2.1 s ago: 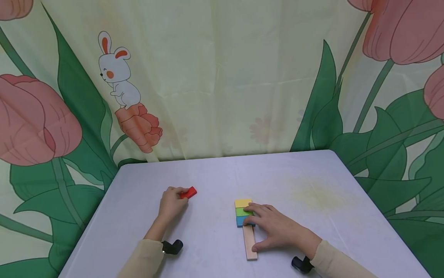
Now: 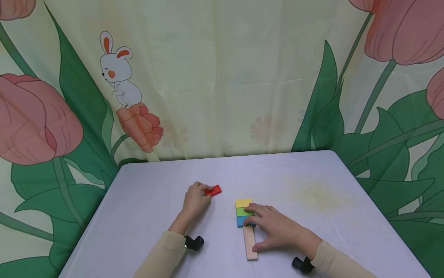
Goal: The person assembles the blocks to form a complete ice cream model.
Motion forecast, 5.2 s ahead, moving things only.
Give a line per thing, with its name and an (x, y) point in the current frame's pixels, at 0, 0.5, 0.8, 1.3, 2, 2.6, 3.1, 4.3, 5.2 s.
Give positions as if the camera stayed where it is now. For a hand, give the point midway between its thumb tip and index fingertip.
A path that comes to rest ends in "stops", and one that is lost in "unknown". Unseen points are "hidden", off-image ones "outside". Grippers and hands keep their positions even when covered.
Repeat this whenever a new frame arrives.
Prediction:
red wooden block: (213, 191) (218, 190) (220, 190) (223, 191) (231, 190) (237, 191) (239, 191) (240, 190) (242, 195)
left hand: (213, 193) (218, 194) (220, 194) (223, 194) (230, 194) (236, 194) (237, 193) (233, 188) (237, 195)
right hand: (248, 239) (249, 239) (248, 239) (249, 240) (249, 239) (249, 240) (249, 239) (254, 191) (257, 197)

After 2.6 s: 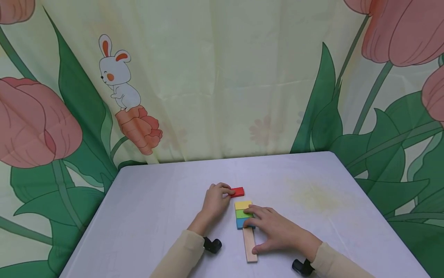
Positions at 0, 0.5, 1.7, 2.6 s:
right hand: (248, 241) (248, 241) (253, 193) (256, 198)

